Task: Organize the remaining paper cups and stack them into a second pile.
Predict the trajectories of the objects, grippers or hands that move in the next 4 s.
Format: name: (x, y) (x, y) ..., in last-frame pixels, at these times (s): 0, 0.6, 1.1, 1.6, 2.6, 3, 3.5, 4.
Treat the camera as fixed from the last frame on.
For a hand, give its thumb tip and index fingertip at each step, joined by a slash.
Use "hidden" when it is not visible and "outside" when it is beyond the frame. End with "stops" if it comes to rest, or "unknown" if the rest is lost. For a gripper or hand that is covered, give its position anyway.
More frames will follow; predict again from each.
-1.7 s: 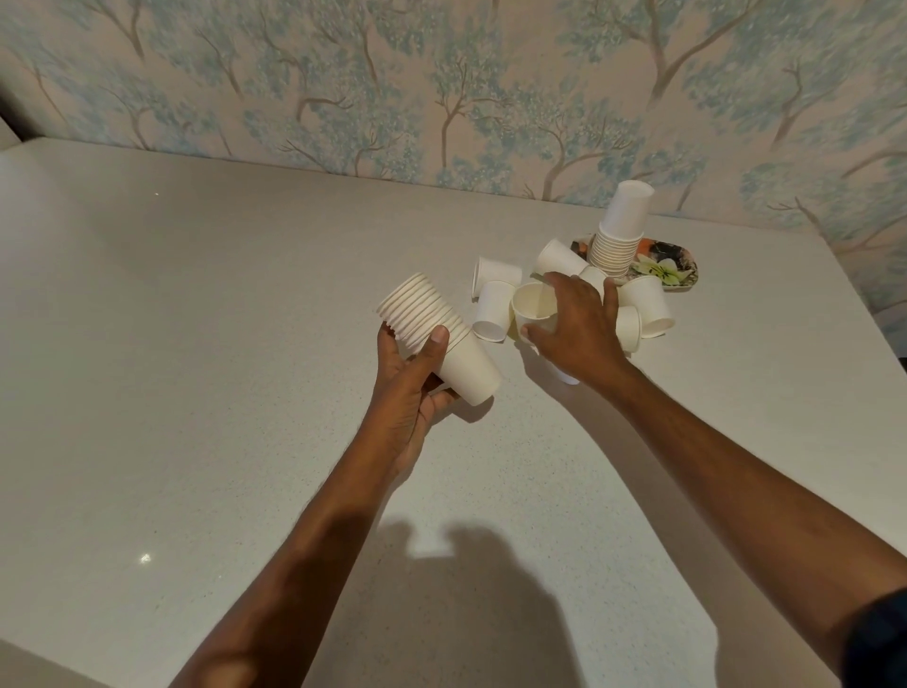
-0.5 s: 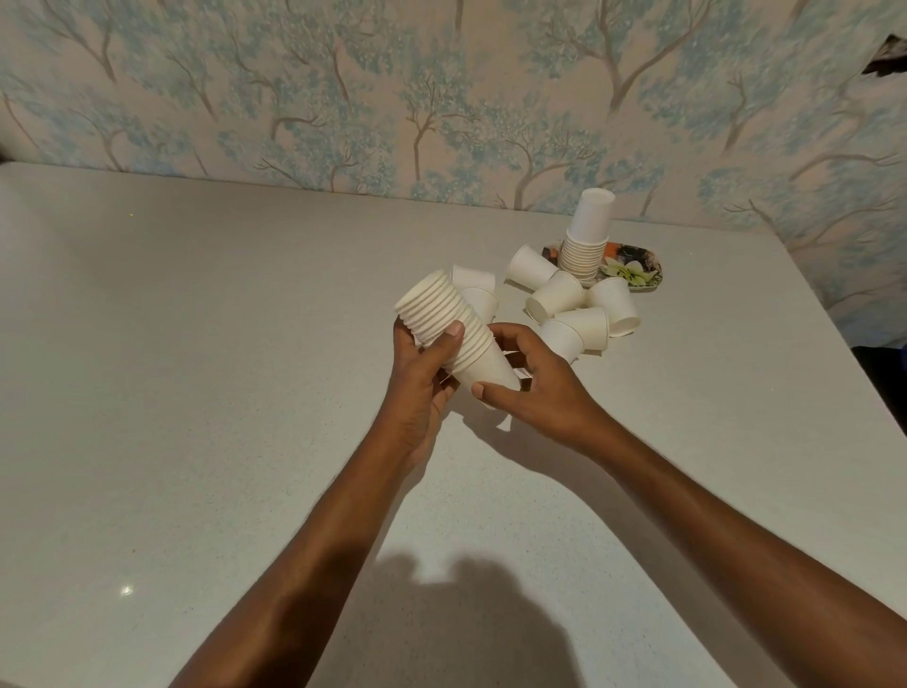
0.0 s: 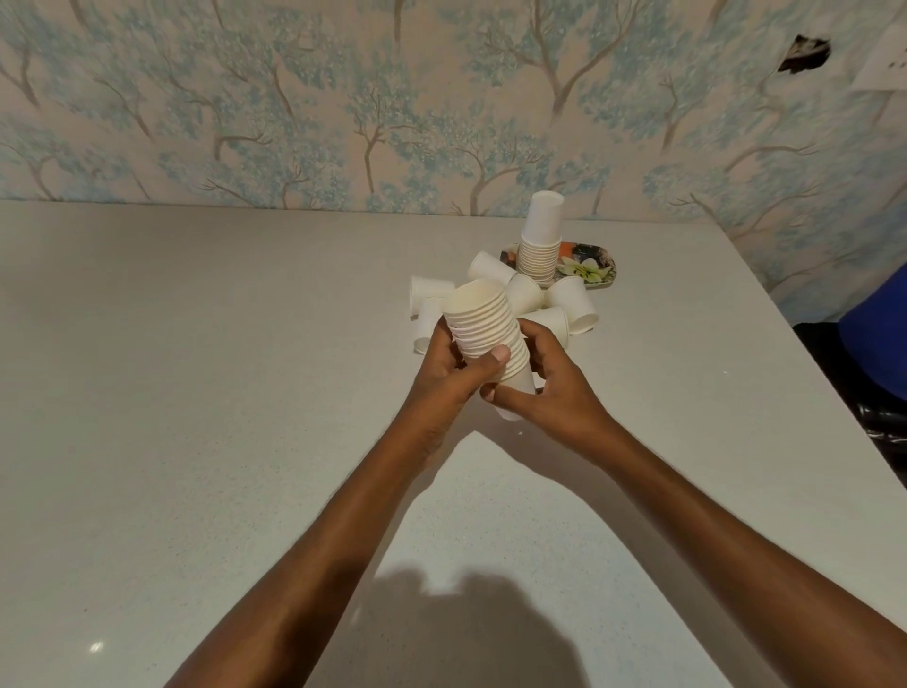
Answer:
stack of white paper cups: (490, 345) (636, 352) (651, 365) (642, 375) (681, 318) (696, 260) (688, 228) (665, 220)
white paper cup: (511, 354) (545, 340) (557, 346) (666, 301) hidden hidden hidden hidden
left hand: (505, 354)/(474, 309) (555, 364)/(517, 307) (545, 357)/(511, 320) (589, 304)/(547, 261) (633, 252)/(618, 256) (637, 212)/(635, 206) (612, 236)/(618, 235) (635, 200)/(633, 233)
right hand: (488, 387)/(511, 319) (612, 387)/(645, 334) (623, 399)/(655, 347) (615, 417)/(639, 350) (667, 366)/(689, 314) (682, 305)/(710, 267) (684, 251)/(716, 228) (654, 218)/(686, 199)

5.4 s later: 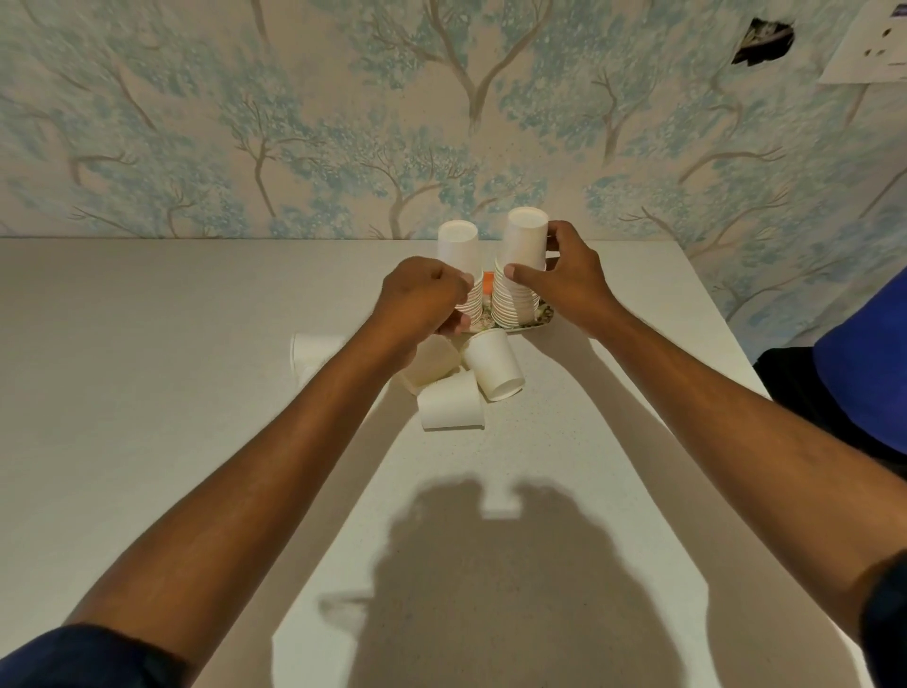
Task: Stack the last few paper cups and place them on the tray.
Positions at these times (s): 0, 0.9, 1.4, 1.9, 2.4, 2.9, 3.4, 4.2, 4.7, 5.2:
stack of white paper cups: (520, 270) (500, 282) stops
white paper cup: (495, 365) (495, 365) (518, 304) (458, 219) (451, 240) (451, 254) (449, 253) (447, 252) hidden hidden
white paper cup: (451, 403) (451, 403) (451, 403) (451, 403) (462, 402) (464, 393) (425, 262) (461, 190) (456, 225) (455, 245)
white paper cup: (429, 363) (429, 363) (429, 363) (429, 363) (429, 363) (429, 363) (429, 363) (460, 393) (455, 392) (432, 346)
left hand: (464, 289)/(465, 295) (489, 335)/(484, 345) (487, 275)/(495, 278) (467, 356)/(447, 329) (465, 426)/(453, 366) (467, 415)/(451, 359) (426, 271)/(389, 245) (484, 424)/(453, 347) (465, 426)/(442, 365) (450, 367)/(421, 324)
right hand: (508, 270)/(540, 232) (543, 333)/(558, 310) (537, 307)/(540, 301) (471, 216)/(487, 180) (444, 234)/(445, 200) (437, 240)/(441, 207) (444, 217)/(445, 222) (474, 181)/(484, 152) (451, 217)/(448, 183) (440, 244)/(444, 211)

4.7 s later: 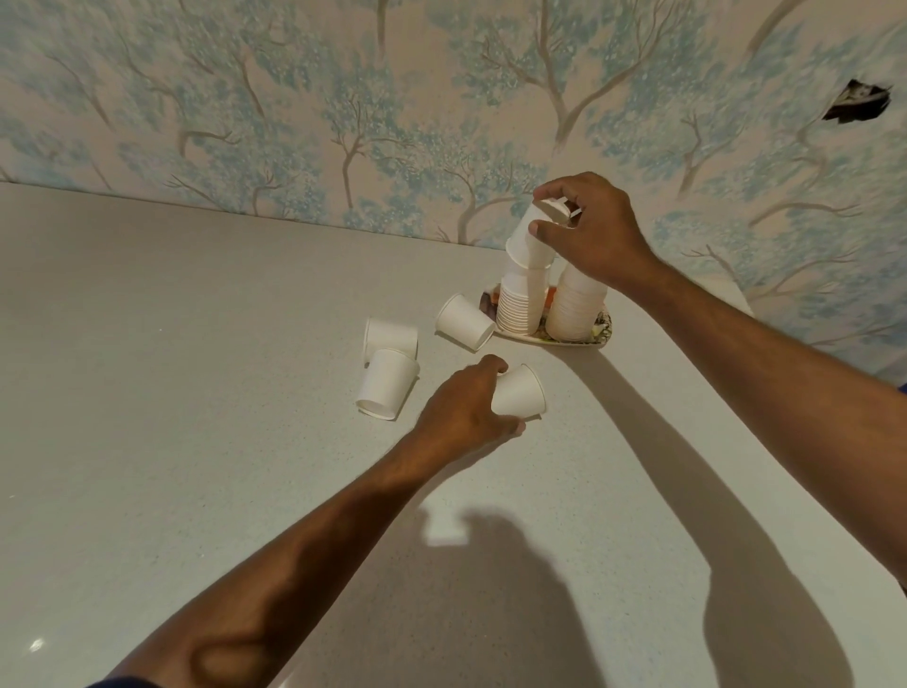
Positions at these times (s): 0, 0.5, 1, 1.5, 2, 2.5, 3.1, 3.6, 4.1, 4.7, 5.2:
white paper cup: (536, 237) (530, 256) hidden hidden hidden hidden hidden hidden hidden hidden hidden
white paper cup: (519, 393) (510, 345) (508, 234) (524, 190) (545, 224) (532, 252) (532, 251) hidden hidden hidden hidden
white paper cup: (465, 322) (465, 322) (465, 322) (465, 322) (465, 322) (465, 322) (478, 319) (491, 222) (527, 200) (531, 233) (529, 250)
left hand: (521, 427)/(505, 367) (521, 368)/(496, 324) (527, 262)/(500, 219) (536, 196)/(499, 164) (550, 220)/(533, 194) (533, 267)/(501, 231) (483, 327)/(457, 291) (499, 204)/(463, 204) (472, 219)/(450, 224) (392, 311)/(370, 301) (387, 318)/(375, 310)
right hand: (537, 228)/(539, 197) (523, 252)/(529, 223) (524, 231)/(509, 197) (536, 224)/(535, 151) (553, 234)/(553, 198) (544, 255)/(537, 230) (554, 244)/(552, 212) (506, 250)/(517, 177) (526, 191)/(537, 155) (521, 226)/(537, 195) (516, 240)/(536, 210)

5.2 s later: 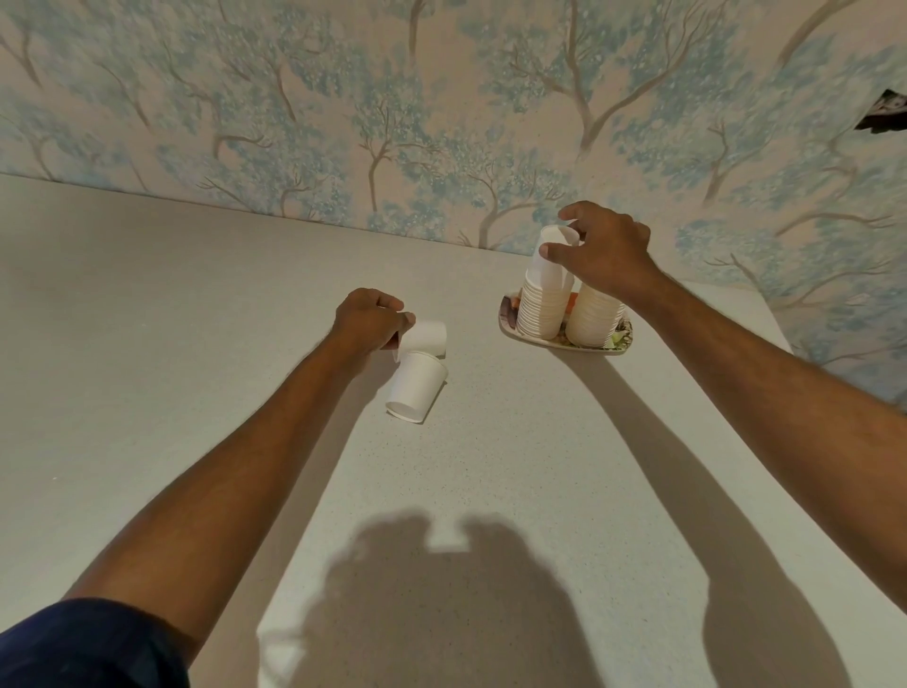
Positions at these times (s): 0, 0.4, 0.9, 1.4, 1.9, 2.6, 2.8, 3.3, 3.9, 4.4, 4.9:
white paper cup: (422, 338) (472, 260) (516, 215) (572, 191) (562, 236) (556, 252) stops
white paper cup: (415, 387) (415, 387) (415, 387) (416, 397) (435, 380) (475, 304) (492, 259) (590, 203) (647, 224) (620, 258) (619, 263)
left hand: (411, 319)/(399, 311) (441, 269)/(434, 249) (485, 238)/(469, 218) (454, 396)/(426, 341) (451, 407)/(423, 364) (488, 318)/(453, 295) (508, 265)/(472, 254) (609, 211)/(571, 173) (572, 244)/(551, 209) (545, 281)/(526, 246) (527, 303)/(505, 265)
right hand: (540, 245)/(560, 216) (522, 199)/(541, 182) (526, 202)/(533, 171) (568, 182)/(587, 142) (552, 232)/(567, 193) (548, 250)/(555, 208) (560, 257)/(541, 188) (593, 241)/(594, 157) (632, 245)/(657, 182) (608, 282)/(632, 222) (631, 278)/(682, 233)

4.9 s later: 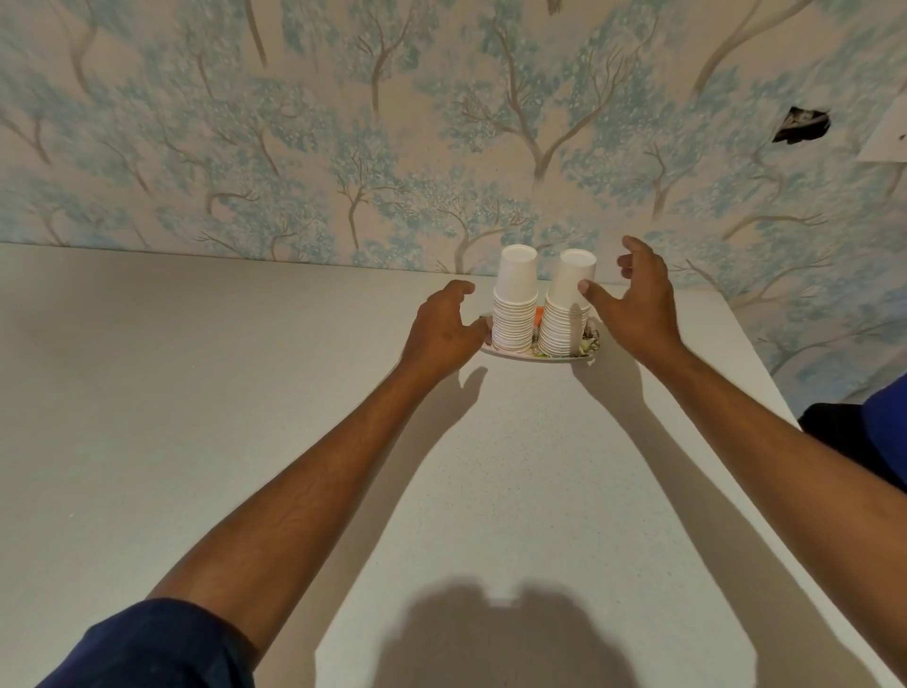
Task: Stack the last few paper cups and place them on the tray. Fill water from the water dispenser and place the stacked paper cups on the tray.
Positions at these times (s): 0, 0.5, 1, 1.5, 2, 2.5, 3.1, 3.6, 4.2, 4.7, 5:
white paper cup: hidden hidden hidden hidden (827, 629) (827, 629) (827, 629) (827, 629) (839, 632) (856, 638) (904, 673)
white paper cup: hidden hidden hidden hidden (873, 639) (873, 639) (873, 639) (873, 639) (869, 638) (889, 647) outside
left hand: (490, 320)/(469, 288) (444, 367)/(414, 326) (476, 425)/(444, 371) (677, 495)/(639, 418) outside outside outside outside/(880, 657) (852, 645)/(819, 624) (873, 653)/(832, 627) outside/(875, 648)
right hand: (582, 290)/(623, 246) (544, 344)/(566, 299) (556, 422)/(572, 367) (748, 508)/(763, 440) outside outside outside outside (879, 647)/(877, 614) (895, 665)/(894, 631) outside

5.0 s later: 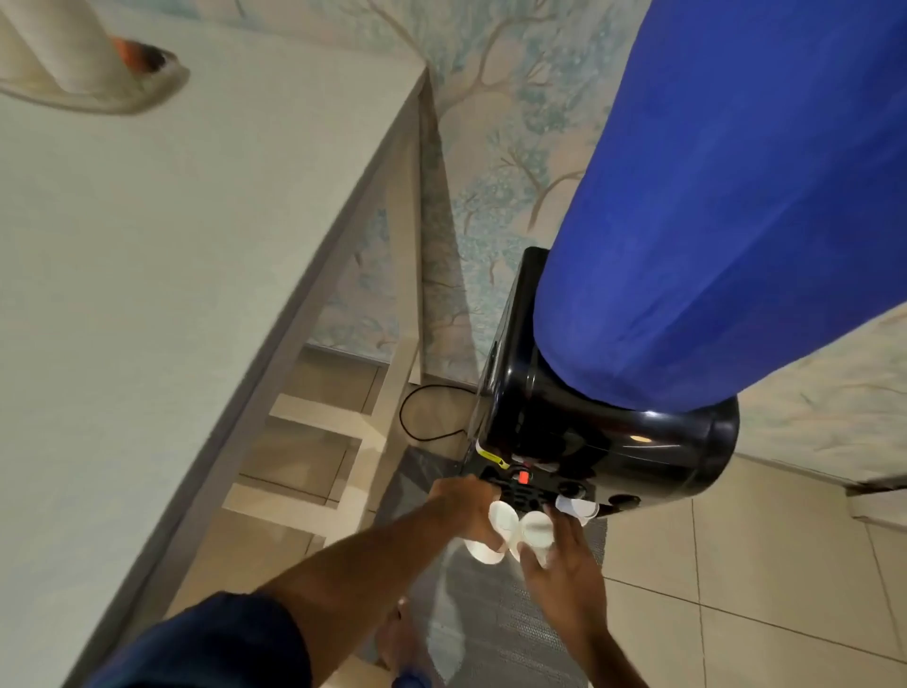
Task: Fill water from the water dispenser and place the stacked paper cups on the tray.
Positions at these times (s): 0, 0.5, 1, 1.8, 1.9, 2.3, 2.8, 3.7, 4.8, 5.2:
white paper cup: (493, 531) (471, 472) (256, 201) outside outside outside outside outside hidden hidden
white paper cup: (533, 536) (532, 499) (305, 194) outside outside outside outside outside hidden hidden
left hand: (499, 546)/(489, 507) (489, 485)/(476, 441) (282, 192)/(279, 156) outside outside outside outside outside/(93, 12) (527, 528)/(541, 520) (559, 534)/(562, 503)
right hand: (523, 550)/(549, 510) (518, 498)/(561, 437) (322, 192)/(384, 106) outside outside outside outside (154, 34)/outside (574, 552)/(568, 531) (589, 540)/(600, 512)

